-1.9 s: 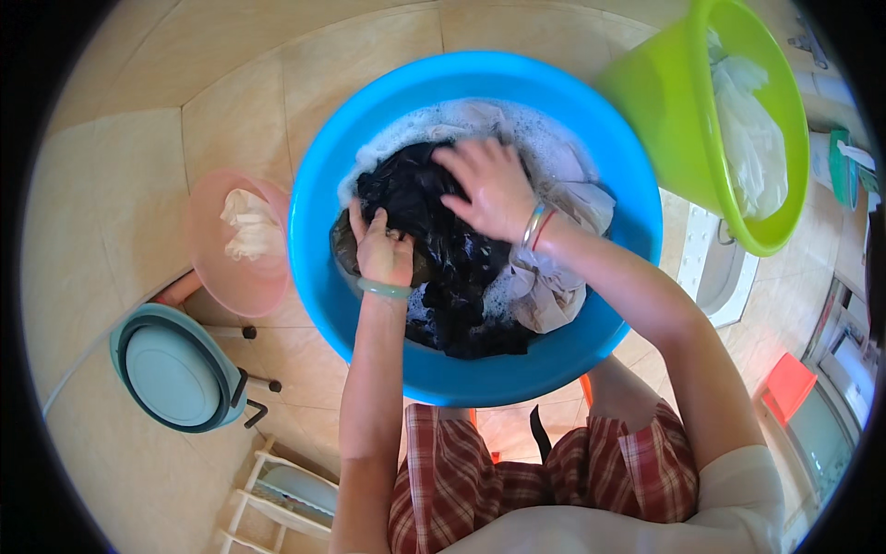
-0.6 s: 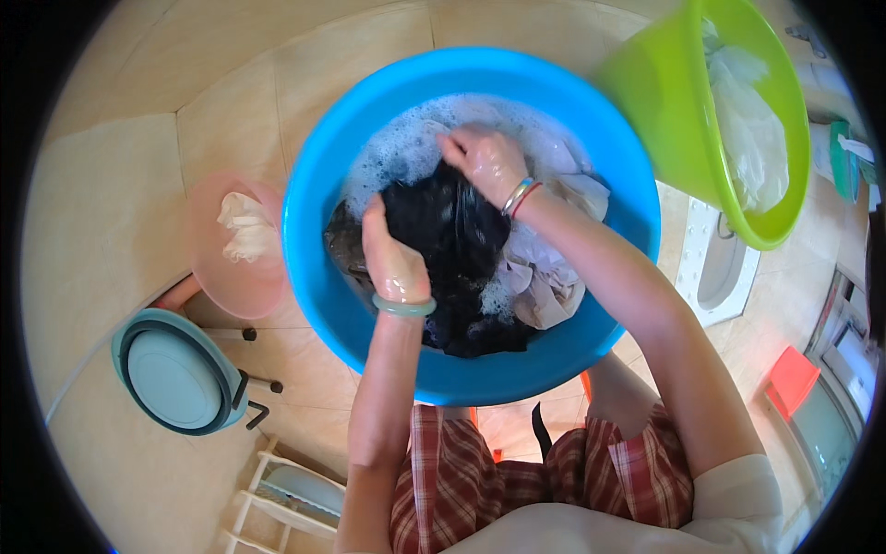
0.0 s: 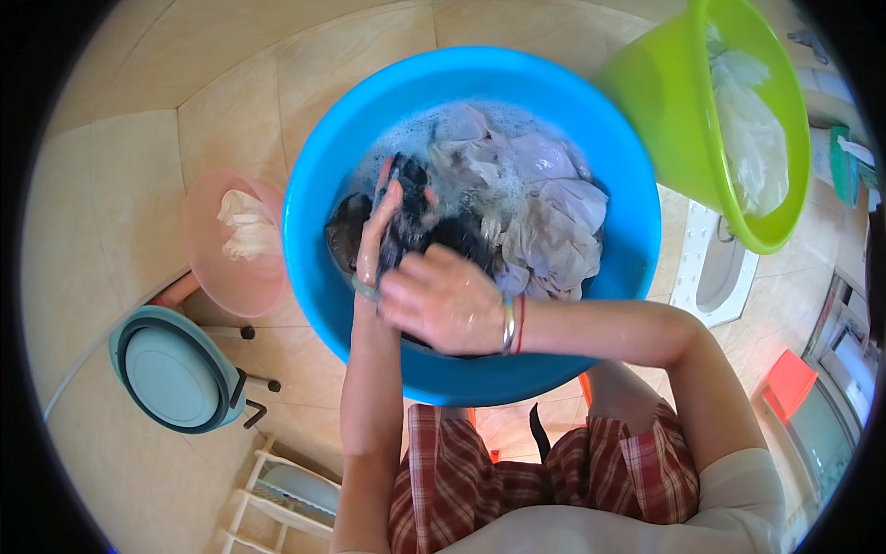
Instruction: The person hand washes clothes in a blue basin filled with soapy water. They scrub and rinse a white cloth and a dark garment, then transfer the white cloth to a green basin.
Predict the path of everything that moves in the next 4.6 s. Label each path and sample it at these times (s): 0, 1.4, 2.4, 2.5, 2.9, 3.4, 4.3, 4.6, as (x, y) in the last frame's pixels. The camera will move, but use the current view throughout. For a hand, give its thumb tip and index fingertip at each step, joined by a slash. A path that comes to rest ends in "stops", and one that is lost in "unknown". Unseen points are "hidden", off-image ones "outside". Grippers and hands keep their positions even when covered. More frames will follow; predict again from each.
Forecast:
black garment with white lettering: (426, 233) (420, 234) (443, 171) (453, 167) (444, 234) (416, 226) (440, 229) (454, 226)
left hand: (382, 185)/(410, 168) (382, 195)/(410, 190) (336, 219)/(335, 192) (357, 219)/(340, 180) (421, 266)/(413, 250) (321, 255)/(318, 196) (431, 213)/(440, 205) (417, 227)/(425, 203)
right hand: (403, 310)/(403, 305) (398, 321)/(399, 315) (451, 244)/(469, 224) (451, 246)/(464, 232) (484, 254)/(485, 186) (518, 196)/(515, 185) (443, 184)/(455, 191) (397, 299)/(410, 292)

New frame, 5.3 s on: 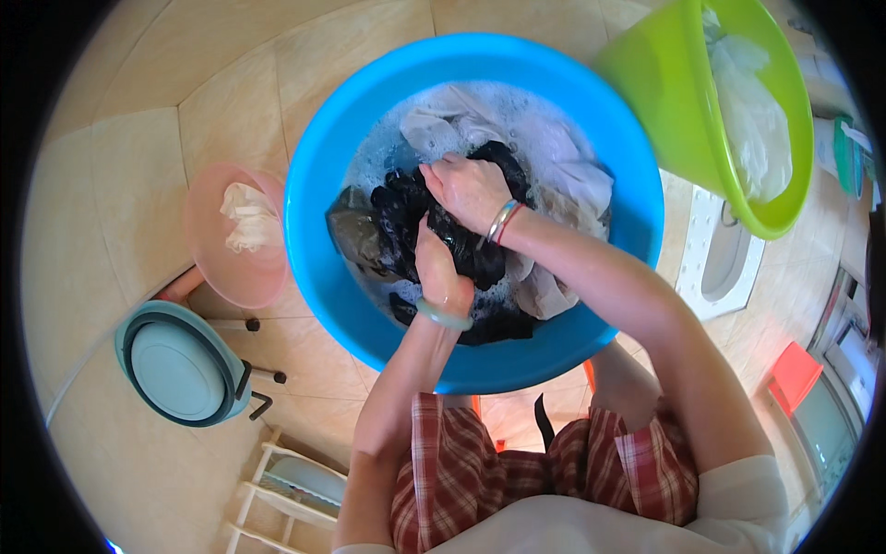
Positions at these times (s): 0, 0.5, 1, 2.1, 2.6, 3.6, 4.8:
black garment with white lettering: (440, 226) (441, 221) (439, 223) (439, 222) (436, 177) (453, 212) (441, 168)
left hand: (428, 213)/(445, 199) (430, 213)/(446, 202) (433, 216)/(447, 204) (376, 202)/(425, 173) (295, 208)/(321, 186) (356, 171)/(419, 151) (479, 228)/(452, 215)
right hand: (424, 175)/(445, 185) (429, 179)/(446, 187) (432, 180)/(451, 188) (484, 138)/(466, 129) (541, 126)/(522, 117) (401, 335)/(378, 297) (506, 173)/(480, 115)

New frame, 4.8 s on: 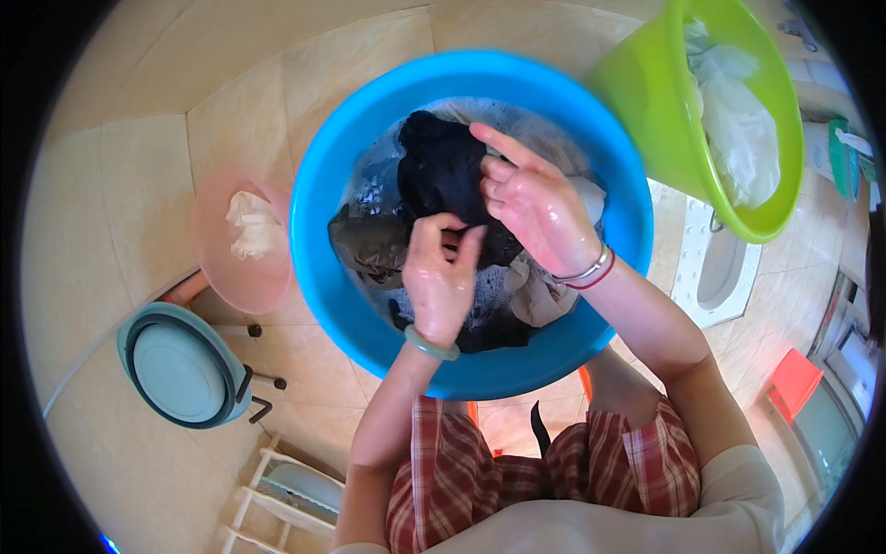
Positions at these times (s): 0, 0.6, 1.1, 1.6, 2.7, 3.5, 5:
black garment with white lettering: (446, 177) (445, 198) (463, 181) (431, 207) (413, 239) (438, 215) (411, 270)
left hand: (481, 235)/(455, 222) (389, 231)/(377, 214) (432, 242)/(423, 208) (322, 230)/(316, 207) (305, 325)/(320, 261) (411, 271)/(373, 246) (342, 322)/(360, 236)
right hand: (506, 183)/(483, 128) (533, 169)/(529, 157) (460, 225)/(468, 209) (472, 274)/(467, 255) (497, 207)/(489, 189) (515, 217)/(518, 205) (464, 215)/(458, 197)

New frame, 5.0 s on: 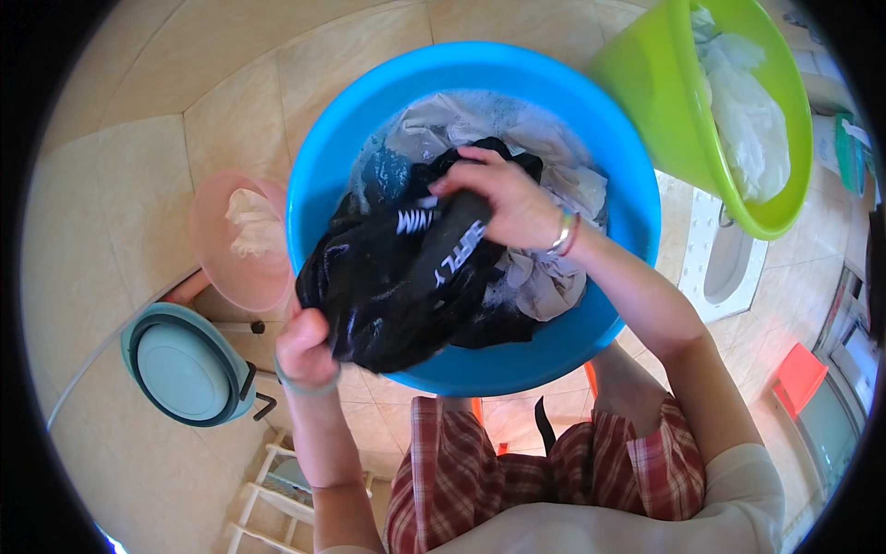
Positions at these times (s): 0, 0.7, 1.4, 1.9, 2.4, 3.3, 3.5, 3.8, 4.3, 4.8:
black garment with white lettering: (404, 270) (465, 231) (468, 228) (473, 220) (430, 229) (464, 234) (458, 253) (467, 243) (468, 257) (487, 254)
left hand: (333, 328)/(351, 236) (408, 202)/(424, 191) (410, 222)/(421, 208) (407, 223)/(419, 215) (340, 243)/(372, 217) (380, 270)/(366, 217) (437, 229)/(458, 199) (435, 216)/(440, 202) (465, 276)/(450, 253) (376, 256)/(384, 259)
right hand: (459, 211)/(453, 192) (408, 176)/(422, 188) (410, 223)/(418, 219) (406, 240)/(414, 236) (453, 136)/(470, 134) (521, 343)/(536, 323) (505, 345)/(527, 322) (515, 250)/(536, 251) (513, 268)/(504, 226) (574, 185)/(540, 161)

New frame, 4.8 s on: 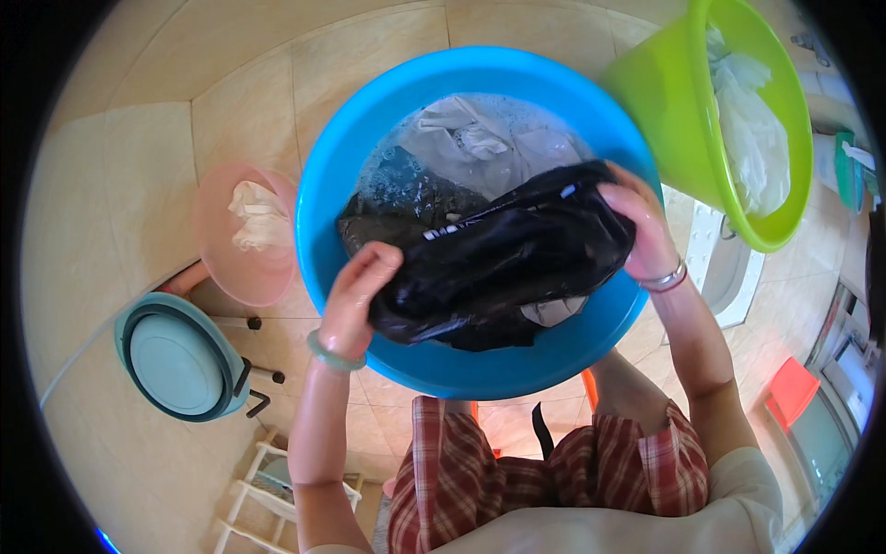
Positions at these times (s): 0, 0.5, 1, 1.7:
black garment with white lettering: (501, 256) (471, 246) stops
left hand: (389, 253)/(397, 257) (437, 190)/(410, 154) (432, 191)/(452, 179) (415, 190)/(405, 174)
right hand: (590, 194)/(556, 169) (470, 168)/(462, 154) (402, 328)/(399, 308) (481, 191)/(480, 176)

